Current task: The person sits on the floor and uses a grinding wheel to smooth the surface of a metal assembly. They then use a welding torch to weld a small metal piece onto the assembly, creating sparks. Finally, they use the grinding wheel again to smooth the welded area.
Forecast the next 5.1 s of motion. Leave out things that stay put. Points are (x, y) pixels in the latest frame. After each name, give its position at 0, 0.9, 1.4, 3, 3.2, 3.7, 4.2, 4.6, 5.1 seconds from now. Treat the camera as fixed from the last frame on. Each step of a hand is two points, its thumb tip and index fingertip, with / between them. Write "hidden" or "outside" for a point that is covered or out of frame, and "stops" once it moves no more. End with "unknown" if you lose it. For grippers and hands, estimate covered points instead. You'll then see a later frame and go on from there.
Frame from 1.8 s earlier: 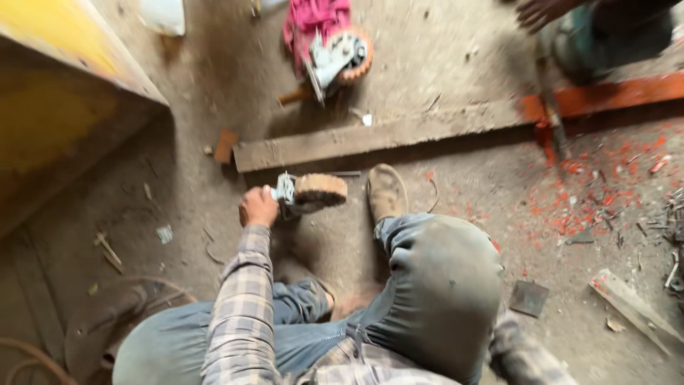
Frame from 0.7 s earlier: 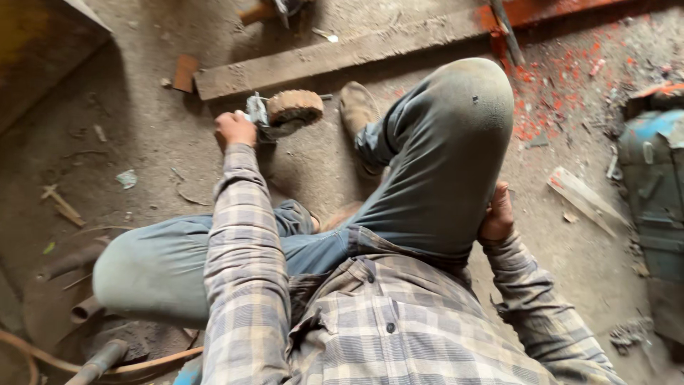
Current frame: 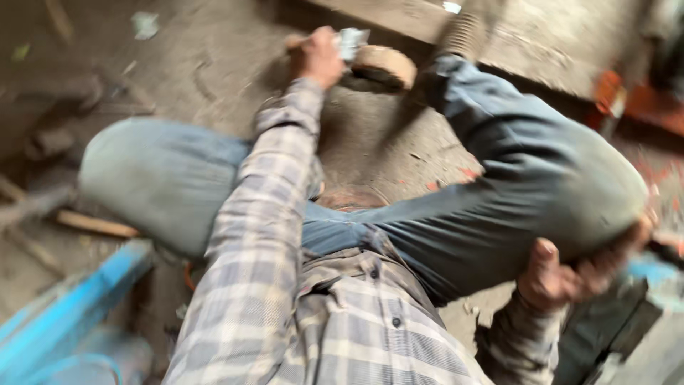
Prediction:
caster wheel assembly with orange tread: (370, 63) (364, 62) hidden (132, 106) (113, 113) (127, 130) (151, 120) (150, 134) (158, 145)
left hand: (332, 43)/(332, 39) (324, 26)/(324, 30) unknown
right hand: (539, 243)/(644, 219) (535, 242)/(640, 225) (437, 175)/(495, 96) (162, 107)/(159, 63) (141, 124)/(127, 76) (159, 138)/(143, 100) (187, 125)/(167, 91) (191, 142)/(176, 113) (202, 147)/(185, 118)

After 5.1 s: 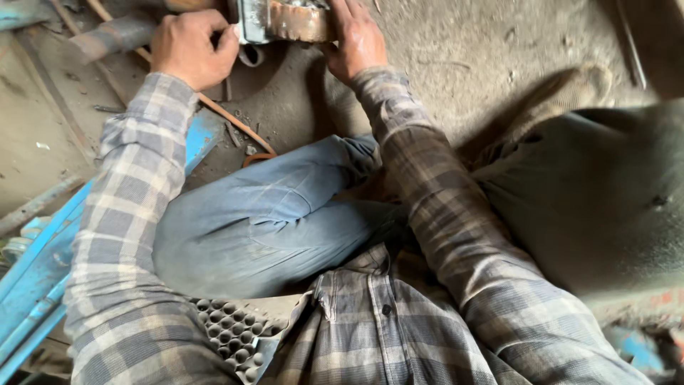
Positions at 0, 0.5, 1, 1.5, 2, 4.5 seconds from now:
caster wheel assembly with orange tread: (283, 20) (287, 30) (289, 30) (223, 39) (221, 32) (286, 17)
left hand: (226, 33)/(224, 37) (239, 41)/(234, 56) (251, 37)/(237, 52) (196, 33)/(208, 52) (166, 28)/(179, 40) (199, 47)/(202, 42)
right hand: (329, 44)/outside (339, 47)/(332, 26) (340, 50)/(340, 34) unknown

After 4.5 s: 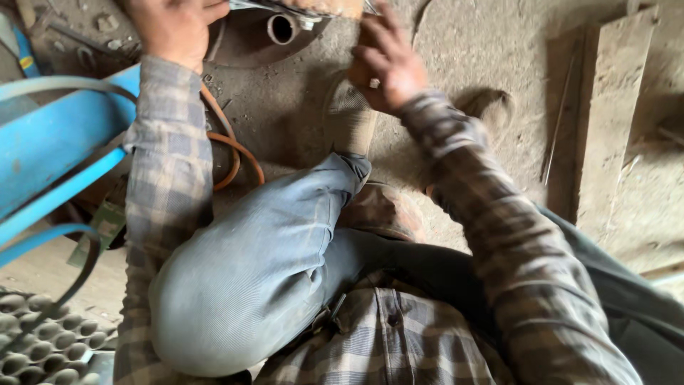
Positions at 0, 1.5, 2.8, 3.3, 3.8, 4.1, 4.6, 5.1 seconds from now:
caster wheel assembly with orange tread: (305, 7) (314, 27) outside outside stops
left hand: outside (239, 1)/outside outside (266, 222)/(264, 198) (212, 296)/(195, 267) (277, 254)/(282, 242) (258, 185)/(223, 171) (289, 212)/(269, 190)
right hand: (367, 68)/(363, 39) (322, 41)/(333, 48) (385, 27)/(393, 20) (506, 6)/outside (650, 150)/(678, 83) outside outside outside

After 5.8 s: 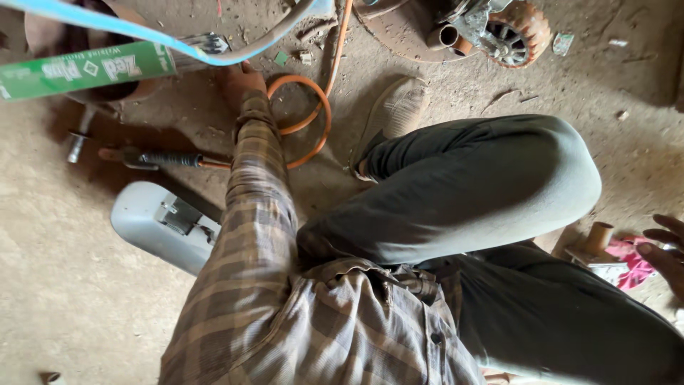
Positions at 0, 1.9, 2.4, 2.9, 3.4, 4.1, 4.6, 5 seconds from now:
welding electrode holder with orange cable: (150, 158) (189, 162) (312, 266) outside (572, 139) (435, 97) (424, 102) (406, 107)
thin welding rod: hidden hidden (279, 197) outside hidden hidden hidden (637, 11)
left hand: (242, 49)/(217, 41) (165, 164)/(170, 160) (304, 287)/(303, 274) outside unknown
right hand: (638, 244)/(659, 221) (600, 236)/(640, 204) (577, 261)/(594, 246) (675, 214)/outside (549, 159)/(581, 127) (430, 115)/(447, 86) (428, 108)/(426, 97) (403, 131)/(422, 101)

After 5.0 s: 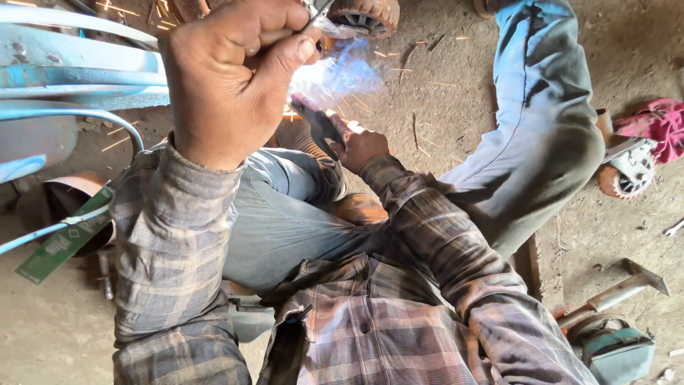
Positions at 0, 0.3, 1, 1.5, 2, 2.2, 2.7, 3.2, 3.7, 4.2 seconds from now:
welding electrode holder with orange cable: (321, 126) (321, 124) (369, 78) (361, 72) (363, 70) (359, 69) (410, 105) (333, 124) (327, 125) (323, 127)
thin welding rod: (318, 12) (320, 18) hidden hidden hidden hidden hidden (310, 47) hidden hidden
left hand: (307, 31)/(302, 32) (304, 33)/(305, 36) (276, 33)/(284, 43) (266, 31)/(284, 35) unknown
right hand: (333, 146)/(332, 112) (333, 148)/(333, 114) (373, 118)/(393, 71) (368, 112)/(385, 60) (372, 102)/(386, 47) (374, 113)/(388, 58) (396, 140)/(419, 107) (341, 151)/(353, 126) (336, 147)/(344, 118) (334, 151)/(341, 121)

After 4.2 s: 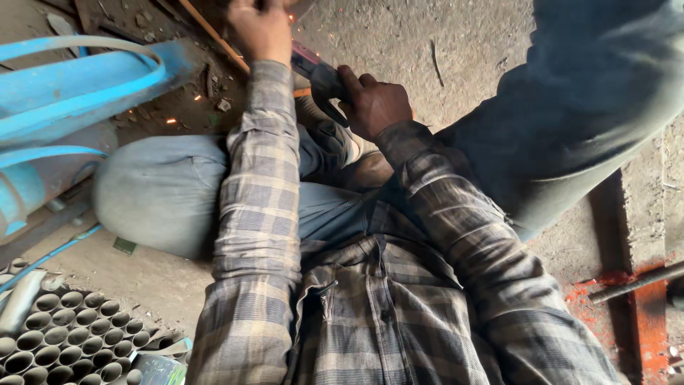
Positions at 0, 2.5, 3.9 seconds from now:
welding electrode holder with orange cable: (324, 79) (336, 11) (341, 17)
right hand: (342, 106)/(343, 67) (345, 59)/outside (344, 57)/(371, 1)

